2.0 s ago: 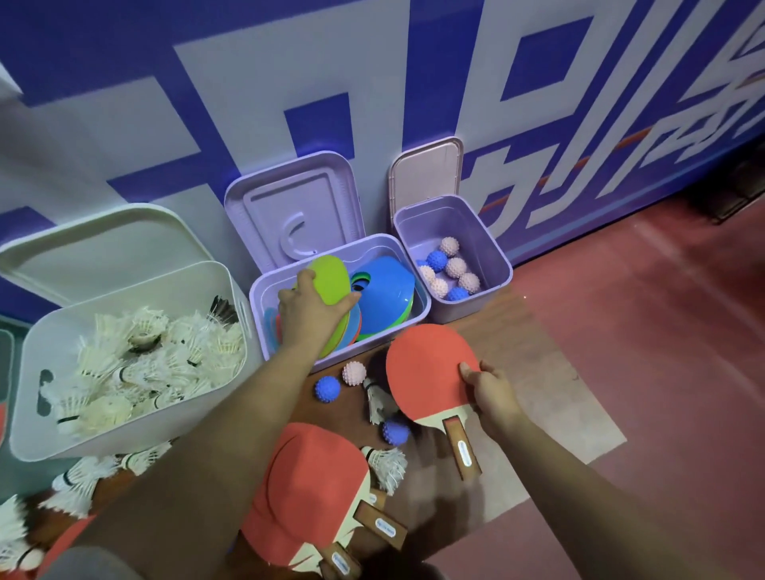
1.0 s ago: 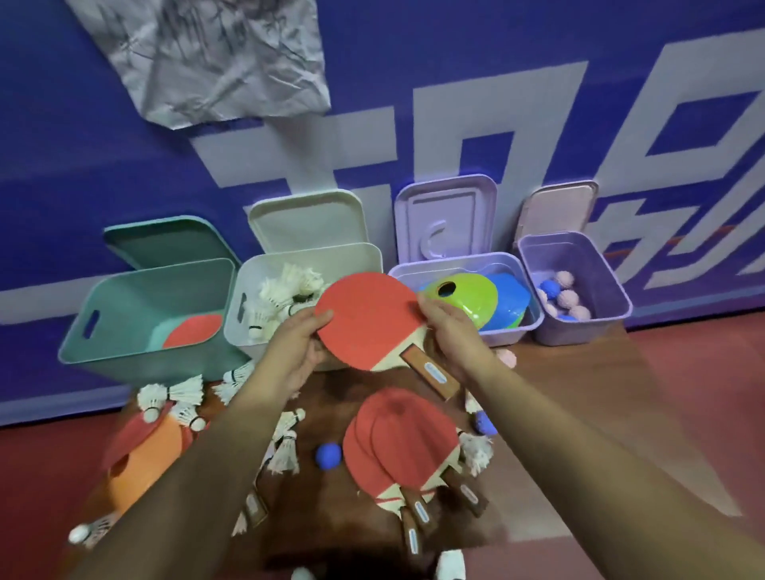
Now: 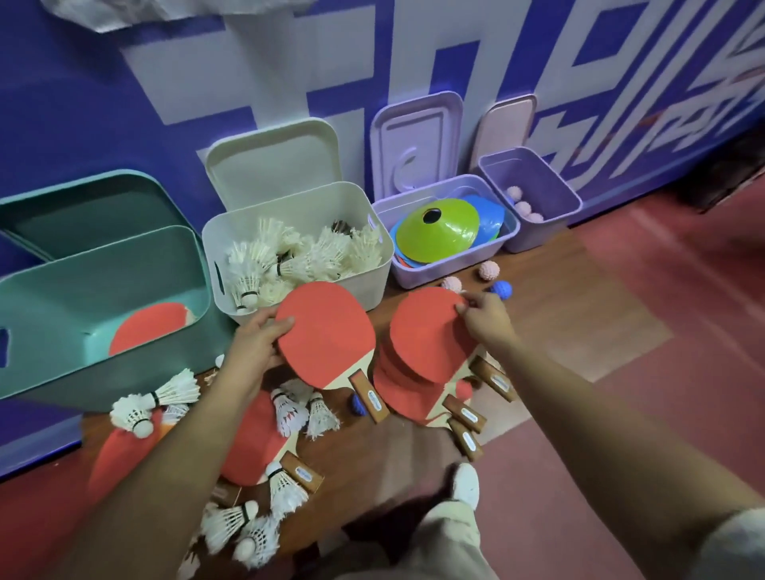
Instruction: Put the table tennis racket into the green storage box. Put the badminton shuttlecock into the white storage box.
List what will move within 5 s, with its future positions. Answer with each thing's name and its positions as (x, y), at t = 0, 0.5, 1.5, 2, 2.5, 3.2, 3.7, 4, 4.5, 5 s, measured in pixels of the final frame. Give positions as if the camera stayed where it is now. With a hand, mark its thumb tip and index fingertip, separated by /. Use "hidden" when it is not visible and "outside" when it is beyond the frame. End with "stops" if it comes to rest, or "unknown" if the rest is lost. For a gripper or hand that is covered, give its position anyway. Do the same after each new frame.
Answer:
red table tennis racket: (326, 337) (307, 342) (61, 338) (128, 355) (74, 361) (74, 361) (74, 361) (74, 361) hidden hidden
red table tennis racket: (434, 336) (344, 302) (70, 292) (135, 324) (145, 331) stops
white shuttlecock: (132, 414) (132, 414) (132, 414) (132, 414) (132, 414) (135, 410) (131, 418) (122, 411) (174, 410) (188, 442)
white shuttlecock: (177, 389) (177, 389) (177, 389) (177, 389) (177, 389) (177, 389) (171, 387) (167, 371) (167, 388) (172, 421)
left hand: (294, 318)/(294, 308) (282, 298)/(295, 295) (4, 315)/(17, 308) (94, 345)/(93, 350) (51, 346)/(60, 339) (147, 413)/(128, 410) (144, 435)/(123, 408) (125, 441)/(95, 399) (189, 428)/(170, 391) (211, 460)/(174, 428)
right hand: (458, 306)/(452, 303) (379, 266)/(371, 266) (138, 303)/(147, 278) (180, 319)/(178, 299) (121, 316)/(122, 312) (165, 389)/(192, 372) (172, 395)/(187, 382) (175, 373)/(186, 365) (171, 386)/(170, 383) (297, 409)/(280, 405)

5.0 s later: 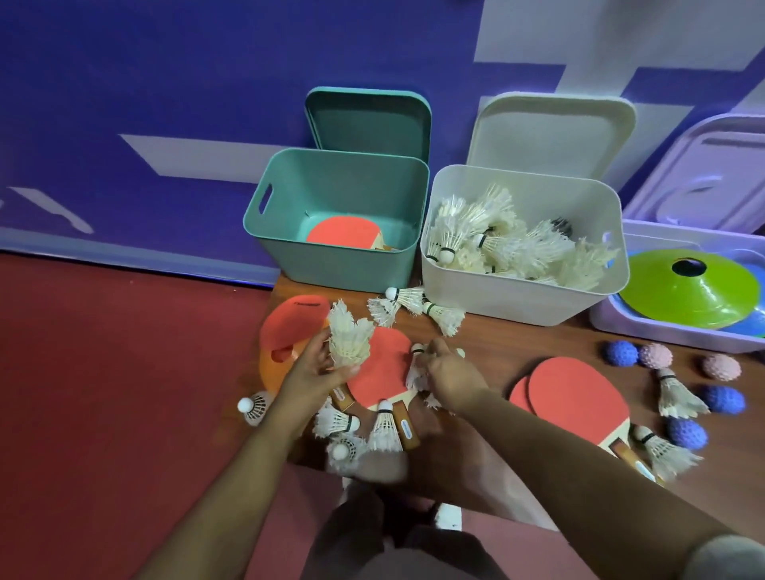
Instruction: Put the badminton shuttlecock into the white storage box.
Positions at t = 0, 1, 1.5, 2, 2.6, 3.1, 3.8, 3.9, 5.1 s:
white shuttlecock: (349, 347) (473, 270) (496, 255) hidden hidden hidden hidden hidden hidden
white shuttlecock: (345, 323) (483, 259) (509, 256) hidden hidden hidden hidden hidden hidden
white shuttlecock: (420, 368) (509, 253) hidden hidden hidden hidden hidden hidden hidden
white shuttlecock: (440, 353) (440, 353) (440, 353) (446, 351) (422, 326) (393, 332) (364, 317) (356, 319) (492, 235)
white shuttlecock: (444, 392) (444, 392) (444, 392) (444, 392) (450, 363) (418, 333) (371, 301) (364, 304) (505, 230)
white shuttlecock: (446, 317) (446, 317) (446, 317) (446, 317) (446, 317) (446, 317) (438, 312) (436, 314) (528, 232)
left hand: (359, 373)/(346, 330) (483, 291)/(474, 242) (480, 261)/(491, 235) (443, 345)/(445, 328) (431, 319)/(424, 313) (393, 333)/(392, 323) (369, 337)/(365, 308) (360, 340)/(359, 310) (483, 242)/(495, 215)
right hand: (432, 375)/(419, 361) (502, 257)/(516, 259) (540, 266)/(550, 260) (462, 379)/(474, 384) (449, 365)/(455, 371) (427, 338)/(416, 322) (440, 318)/(441, 323) (436, 321)/(435, 323) (522, 232)/(532, 229)

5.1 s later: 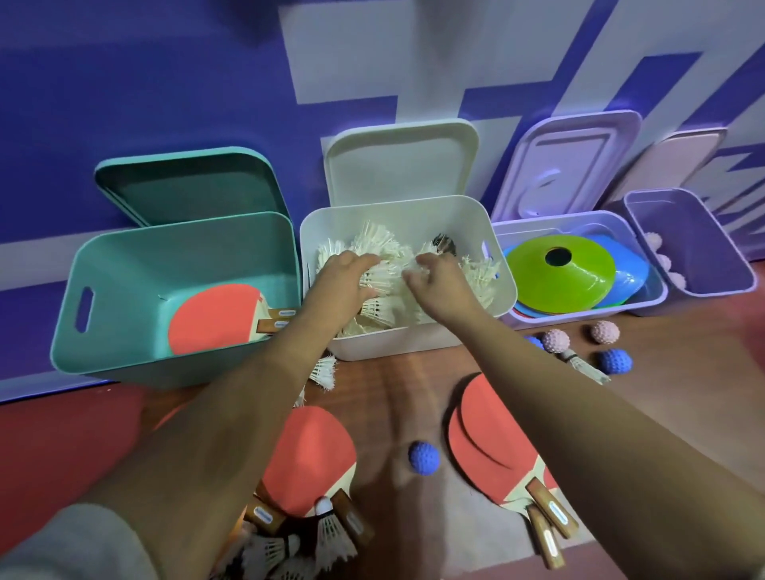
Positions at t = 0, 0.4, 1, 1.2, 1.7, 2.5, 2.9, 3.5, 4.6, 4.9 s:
white shuttlecock: (239, 415) (239, 415) (239, 415) (239, 415) (248, 420) (231, 411) (224, 411) (202, 422) (336, 326) (387, 270)
white shuttlecock: (289, 388) (289, 388) (289, 388) (284, 389) (281, 384) (276, 402) (272, 388) (237, 410) (356, 312) (395, 265)
white shuttlecock: (323, 372) (323, 372) (323, 372) hidden hidden hidden hidden (309, 373) (379, 305) (416, 268)
left hand: (374, 290)/(377, 258) (360, 292)/(357, 261) (220, 433)/(220, 399) (230, 434)/(241, 387) (244, 427)/(244, 405) (230, 399)/(231, 369) (213, 431)/(210, 422) (206, 449)/(209, 413) (352, 351)/(332, 307) (399, 284)/(379, 248)
right hand: (409, 273)/(418, 263) (401, 286)/(409, 254) (308, 416)/(314, 398) (284, 402)/(290, 367) (293, 381)/(296, 380) (279, 408)/(277, 417) (276, 397)/(273, 409) (305, 374)/(331, 373) (386, 326)/(390, 312) (422, 280)/(435, 290)

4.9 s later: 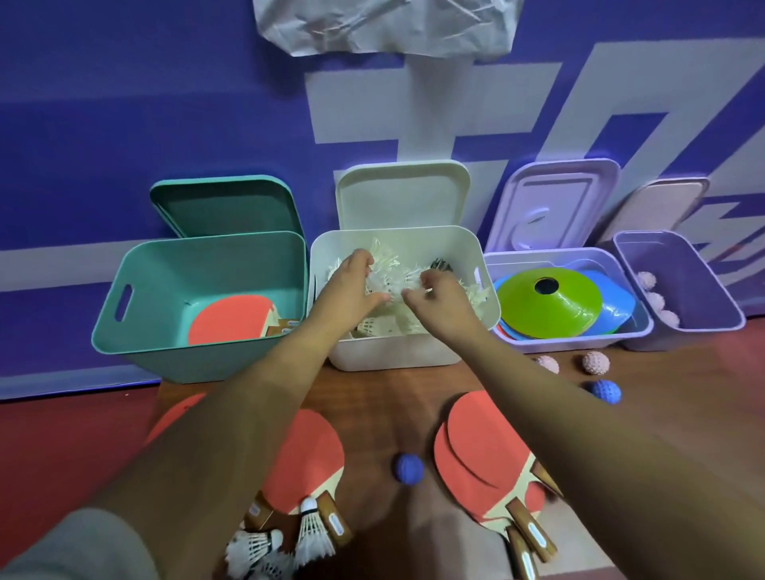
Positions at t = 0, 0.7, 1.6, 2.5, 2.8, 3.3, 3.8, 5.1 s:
white plastic shuttlecock: (150, 568) (150, 568) (150, 568) (122, 568) (124, 524) (144, 524) (204, 522) (172, 538)
white shuttlecock: (196, 576) (196, 576) (196, 576) outside (178, 496) (180, 496) (227, 493) (196, 525)
white shuttlecock: (273, 567) (273, 567) (273, 567) (273, 567) (273, 567) (273, 567) (273, 567) (270, 507)
left hand: (390, 295)/(375, 263) (387, 262)/(380, 236) outside/(79, 578) outside outside outside/(119, 528) outside/(179, 526) outside/(150, 562)
right hand: (408, 291)/(421, 301) (429, 270)/(436, 252) (178, 554)/(200, 514) outside (132, 577)/(167, 528) (124, 579)/(130, 520) (181, 556)/(186, 546) (242, 579)/(258, 572)

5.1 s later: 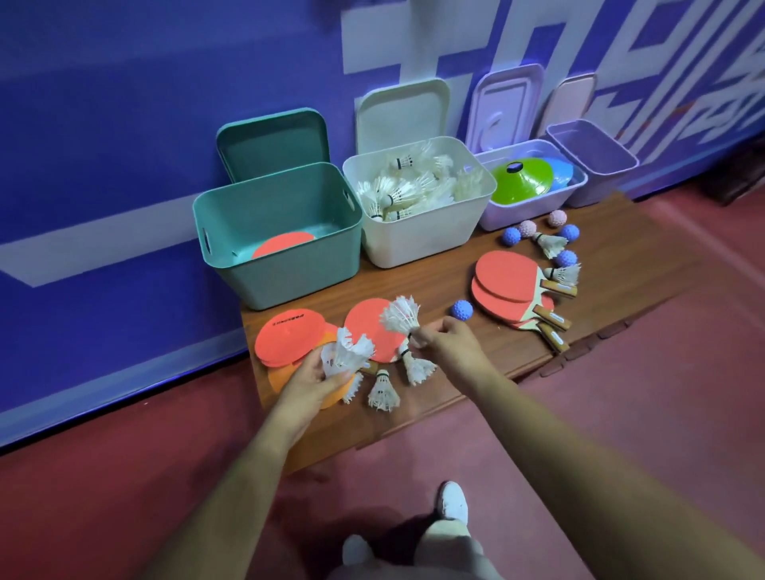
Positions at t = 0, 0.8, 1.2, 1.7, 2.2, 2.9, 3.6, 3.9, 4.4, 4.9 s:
white plastic shuttlecock: (341, 358) (342, 357) (325, 355) (300, 390) (336, 366) (324, 370) (326, 372) (335, 332) (381, 214) (416, 191)
white shuttlecock: (351, 349) (351, 348) (333, 345) (308, 380) (345, 358) (331, 361) (334, 362) (344, 321) (393, 204) (427, 186)
white shuttlecock: (402, 317) (359, 335) (341, 334) (314, 370) (353, 349) (337, 351) (340, 352) (352, 311) (404, 197) (436, 183)
white shuttlecock: (382, 392) (382, 392) (382, 392) (379, 385) (354, 338) (340, 338) (343, 340) (357, 301) (418, 182) (447, 177)
white shuttlecock: (416, 367) (416, 367) (416, 367) (416, 367) (416, 367) (416, 367) (396, 335) (386, 279) (425, 182) (451, 179)
left hand: (353, 374)/(350, 348) (366, 371)/(361, 341) (346, 369)/(337, 335) (319, 407)/(310, 375) (355, 384)/(351, 346) (339, 388)/(334, 355) (341, 389)/(333, 362) (352, 352)/(341, 322) (397, 227)/(379, 208) (421, 204)/(412, 183)
right hand: (413, 338)/(420, 333) (360, 350)/(361, 358) (389, 371)/(398, 360) (400, 373)/(398, 373) (375, 330)/(368, 332) (421, 377)/(415, 373) (412, 330)/(410, 329) (398, 278)/(396, 273) (428, 161)/(422, 177) (450, 185)/(449, 177)

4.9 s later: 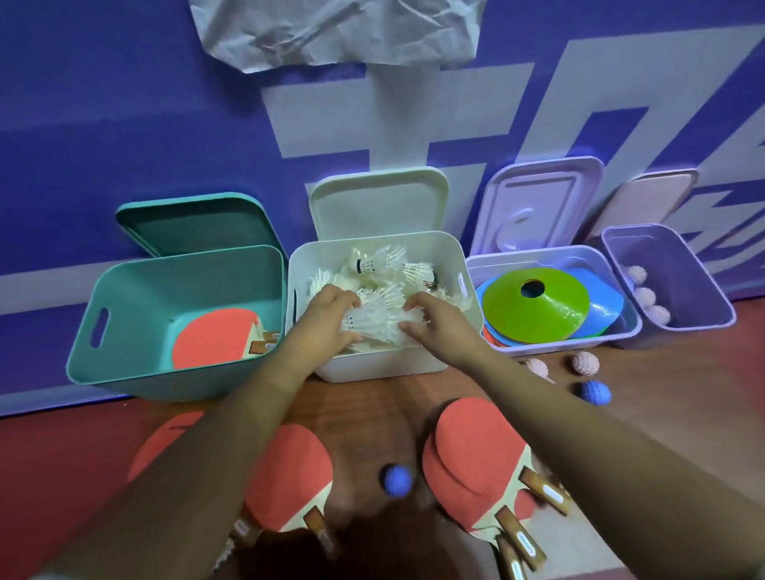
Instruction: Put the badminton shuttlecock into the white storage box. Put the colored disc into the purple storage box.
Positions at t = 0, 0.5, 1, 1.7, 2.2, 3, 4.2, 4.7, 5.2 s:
pair of red table tennis rackets: (476, 458) (476, 458) (476, 458) (476, 458) (476, 458) (476, 458) (476, 458) (485, 460) (490, 403)
stack of flat red discs: (161, 442) (161, 442) (161, 442) (161, 442) (174, 457) (151, 468) (542, 381) (559, 363) (539, 307)
white plastic shuttlecock: (359, 321) (362, 327) (334, 331) (334, 331) (334, 331) (334, 331) hidden hidden hidden
white shuttlecock: (372, 321) (376, 326) (348, 334) hidden hidden hidden hidden hidden hidden
white shuttlecock: (384, 321) (387, 325) (361, 332) hidden hidden hidden hidden hidden hidden
white shuttlecock: (394, 321) (397, 325) (374, 330) hidden hidden hidden hidden hidden hidden
left hand: (360, 340)/(358, 307) (355, 335)/(357, 308) (297, 345)/(299, 325) (123, 559)/(118, 557) (151, 479)/(153, 486) (107, 504)/(109, 464) (460, 418)/(436, 407) (482, 441)/(461, 420) (486, 390)/(466, 360)
right hand: (402, 328)/(407, 312) (414, 328)/(408, 328) (388, 322)/(394, 296) (212, 541)/(232, 521) (179, 470)/(226, 469) (169, 461)/(182, 449) (572, 381)/(576, 359) (585, 367)/(591, 347) (562, 308)/(567, 287)

